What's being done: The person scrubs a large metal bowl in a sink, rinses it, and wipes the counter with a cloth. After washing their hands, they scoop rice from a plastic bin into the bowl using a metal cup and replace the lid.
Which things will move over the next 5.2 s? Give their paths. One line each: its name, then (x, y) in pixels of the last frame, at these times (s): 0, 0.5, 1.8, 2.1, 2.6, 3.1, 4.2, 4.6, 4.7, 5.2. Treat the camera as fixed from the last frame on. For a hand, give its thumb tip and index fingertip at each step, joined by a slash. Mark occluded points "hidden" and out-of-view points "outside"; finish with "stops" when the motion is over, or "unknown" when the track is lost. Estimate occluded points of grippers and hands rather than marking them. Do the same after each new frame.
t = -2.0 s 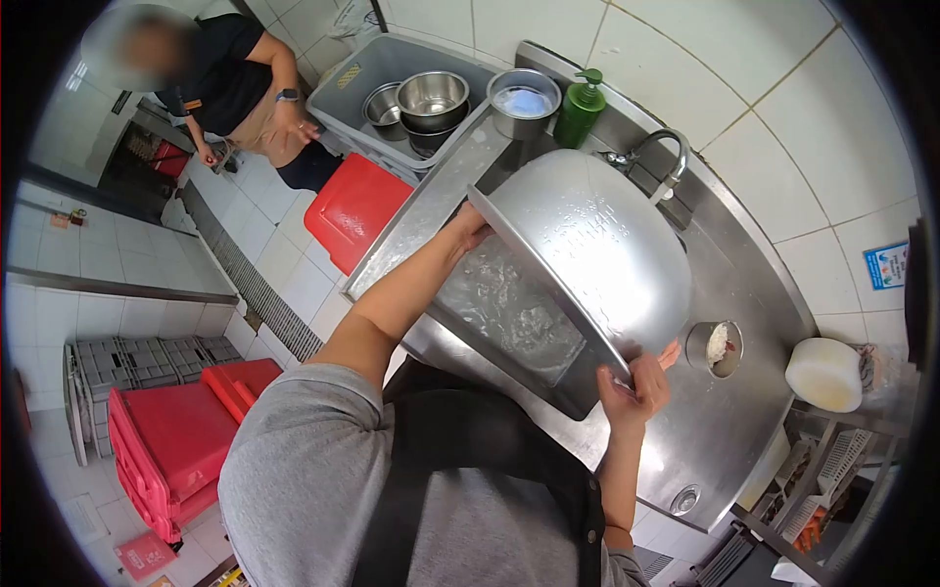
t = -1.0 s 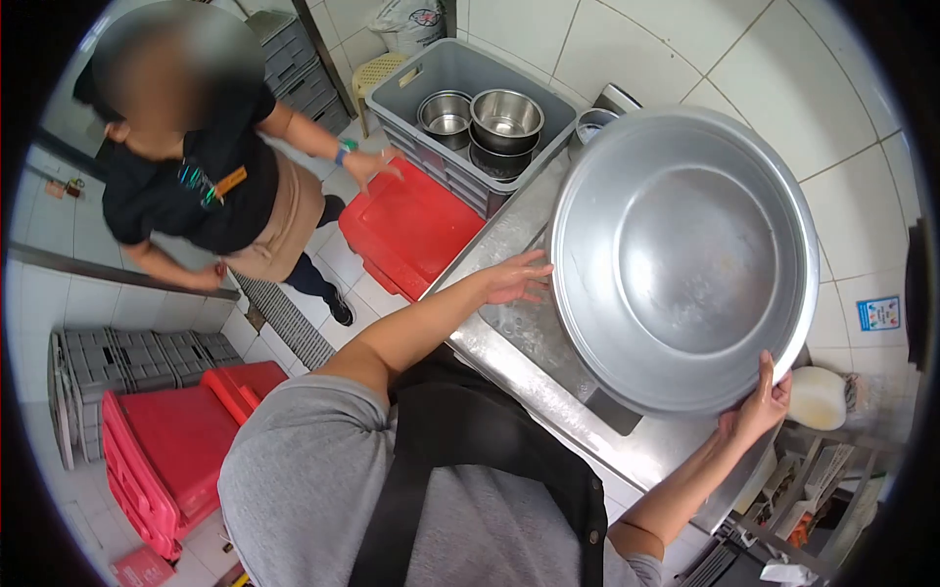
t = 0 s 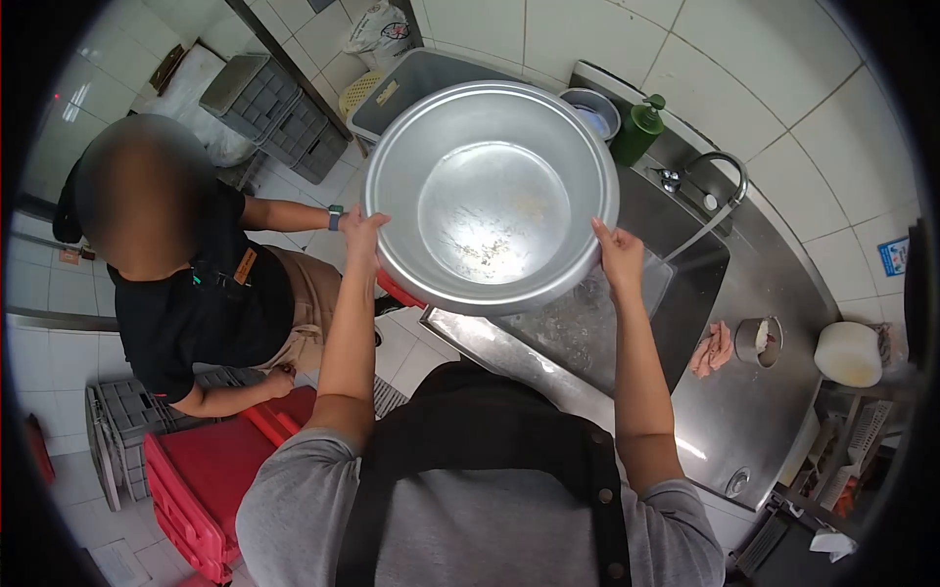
left hand: (385, 218)/(380, 203) (381, 206)/(361, 199) (522, 325)/(515, 316) (518, 323)/(510, 320) (518, 322)/(512, 319) (482, 321)/(499, 310) (490, 313)/(508, 303) (508, 330)/(508, 314) (516, 327)/(511, 315) (525, 323)/(518, 321)
right hand: (597, 222)/(607, 253) (657, 210)/(645, 228) (671, 164)/(661, 162) (668, 165)/(663, 161) (658, 203)/(651, 200) (576, 295)/(581, 296) (574, 297)/(576, 297) (575, 311)/(576, 304) (577, 313)/(580, 306) (616, 359)/(629, 333)

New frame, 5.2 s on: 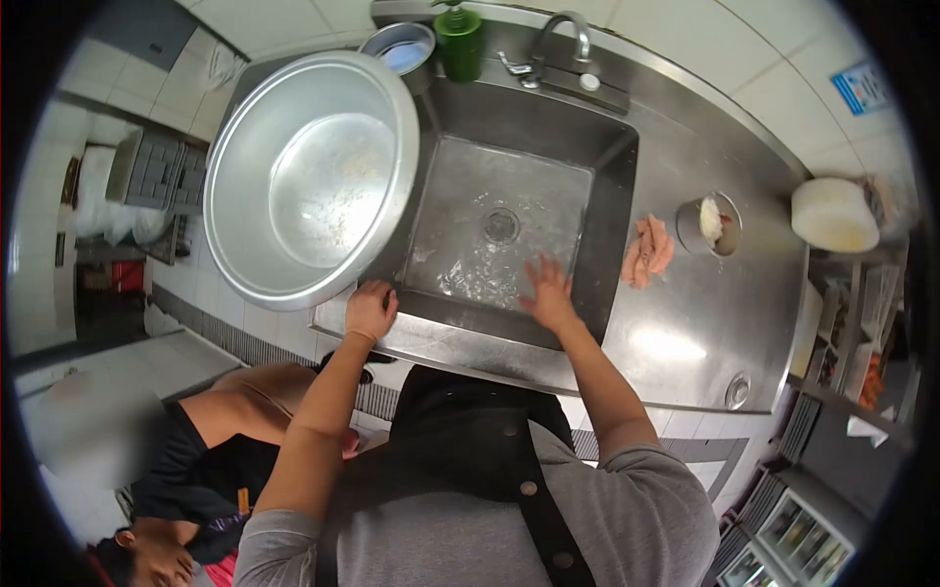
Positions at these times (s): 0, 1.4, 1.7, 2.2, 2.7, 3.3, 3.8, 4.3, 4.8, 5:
pink cloth: (646, 251) (617, 196) (629, 258) (692, 272) (681, 357) (723, 277) (626, 170) (755, 220) (629, 149) (653, 139)
metal cup with rice scraps: (709, 225) (709, 225) (709, 225) (709, 234) (663, 334) (655, 331) stops
right hand: (525, 296)/(533, 262) (600, 202)/(605, 196) (633, 238)/(630, 242) (719, 260)/(716, 260) (684, 333)/(691, 337) (725, 256)/(741, 268) (647, 164)/(644, 153) (754, 202)/(759, 203) (640, 143)/(634, 140) (665, 136)/(662, 133)

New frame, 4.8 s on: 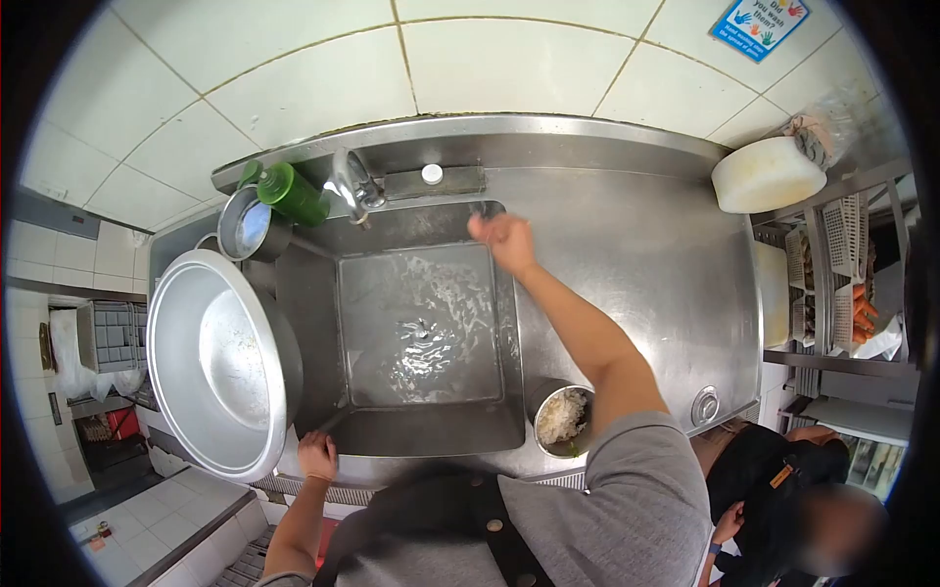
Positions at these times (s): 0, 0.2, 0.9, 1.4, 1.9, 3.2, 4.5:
pink cloth: (493, 230) (516, 210) (504, 184) (524, 186) (520, 246) (536, 230) (536, 230)
left hand: (330, 439)/(327, 442) (329, 441)/(327, 443) (327, 441)/(323, 442) (327, 441)/(325, 442) (327, 442)/(325, 442) (330, 436)/(328, 442) (353, 428)/(345, 428)
right hand: (501, 222)/(494, 222) (524, 205)/(519, 204) (488, 201)/(496, 181) (514, 189)/(516, 171) (523, 251)/(507, 251) (387, 240)/(373, 240) (411, 323)/(400, 310)

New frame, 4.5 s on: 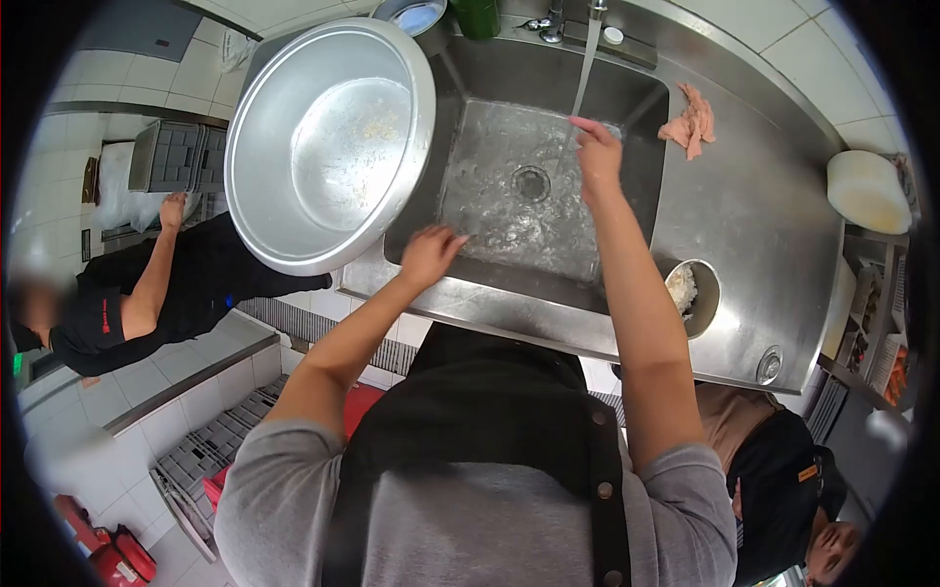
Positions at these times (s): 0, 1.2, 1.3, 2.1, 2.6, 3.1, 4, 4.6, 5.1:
pink cloth: (689, 122) (689, 122) (689, 122) (689, 122) (689, 122) (689, 122) (614, 148) (567, 76) (600, 72)
left hand: (466, 239)/(452, 241) (430, 238)/(420, 244) (429, 237)/(419, 244) (469, 213)/(466, 226) (595, 59)/(600, 81) (606, 24)/(615, 38) (598, 120)/(600, 134) (579, 97)/(530, 67) (603, 80)/(598, 67)
right hand: (579, 140)/(570, 125) (522, 194)/(526, 192) (509, 200)/(513, 198) (571, 32)/(565, 39) (544, 254)/(544, 241) (652, 131)/(666, 101) (627, 146)/(634, 140) (570, 60)/(567, 62) (631, 67)/(607, 73)

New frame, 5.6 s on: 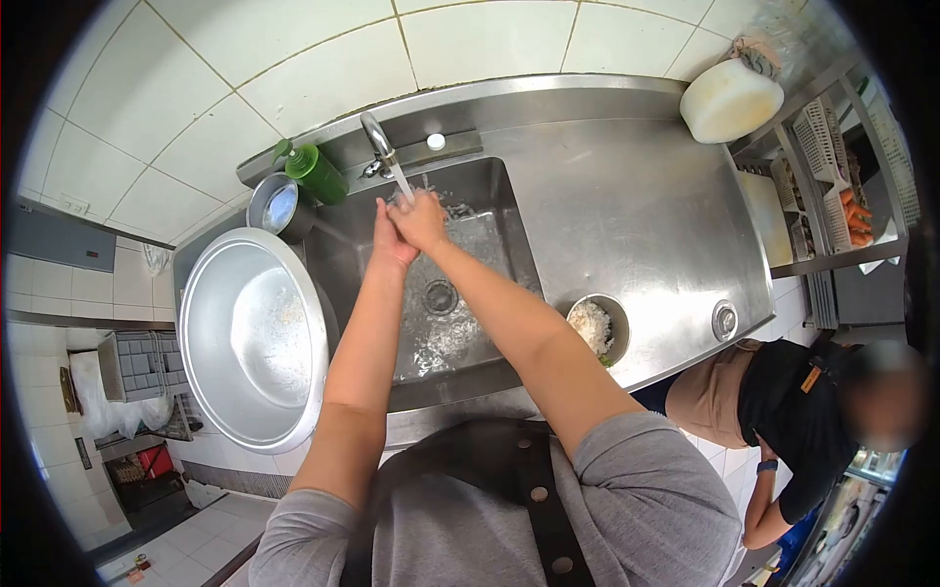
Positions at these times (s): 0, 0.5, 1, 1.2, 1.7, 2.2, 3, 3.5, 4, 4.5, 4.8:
pink cloth: (404, 217) (415, 206) (417, 201) (430, 228) (463, 315) (628, 319) (574, 346) (614, 244) (691, 245) (763, 267) (705, 182)
metal cup with rice scraps: (596, 329) (596, 329) (596, 329) (596, 329) (596, 329) (596, 329) (577, 278) (546, 172) stops
left hand: (396, 199)/(416, 196) (400, 186)/(416, 185) (396, 200)/(407, 194) (397, 213)/(418, 214) (523, 366)/(506, 360) (453, 293)/(444, 281) (360, 162)/(360, 160) (383, 199)/(392, 208) (542, 244)/(516, 249) (550, 235)/(521, 232) (544, 237)/(516, 235)
right hand: (396, 207)/(407, 209) (402, 195)/(409, 200) (417, 189)/(411, 184) (447, 207)/(441, 208) (438, 319)/(435, 323) (653, 280)/(647, 275) (593, 303)/(588, 308) (627, 218)/(634, 226) (710, 239)/(710, 238) (760, 252)/(774, 261) (702, 188)/(714, 179)

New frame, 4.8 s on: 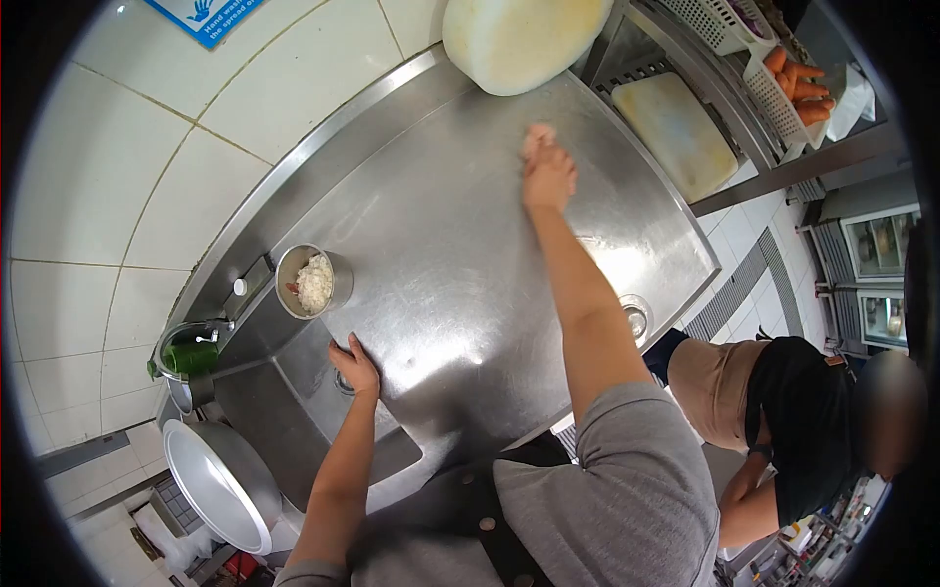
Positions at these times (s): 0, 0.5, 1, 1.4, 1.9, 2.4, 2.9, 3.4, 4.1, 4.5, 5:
pink cloth: (540, 147) (597, 120) (529, 116) (405, 265) (557, 119) (319, 234) (395, 212) (359, 327) (456, 119) (293, 284) (443, 250)
metal cup with rice scraps: (313, 282) (313, 282) (310, 288) (284, 333) (292, 448) (311, 437) (304, 444) (298, 411) (294, 449) (244, 333) (291, 259)
left hand: (352, 337)/(334, 341) (292, 312)/(295, 314) (301, 320)/(300, 319) (284, 368)/(288, 351) (296, 477)/(295, 466) (314, 467)/(312, 456) (309, 472)/(306, 463) (301, 443)/(300, 433) (301, 478)/(299, 470) (246, 371)/(247, 359) (290, 280)/(293, 282)
right hand: (533, 163)/(548, 140) (588, 119)/(605, 112) (515, 113)/(517, 103) (415, 248)/(404, 256) (529, 115)/(547, 109) (325, 248)/(320, 233) (407, 209)/(402, 212) (371, 340)/(360, 329) (441, 125)/(445, 118) (303, 293)/(288, 292) (458, 260)/(458, 263)

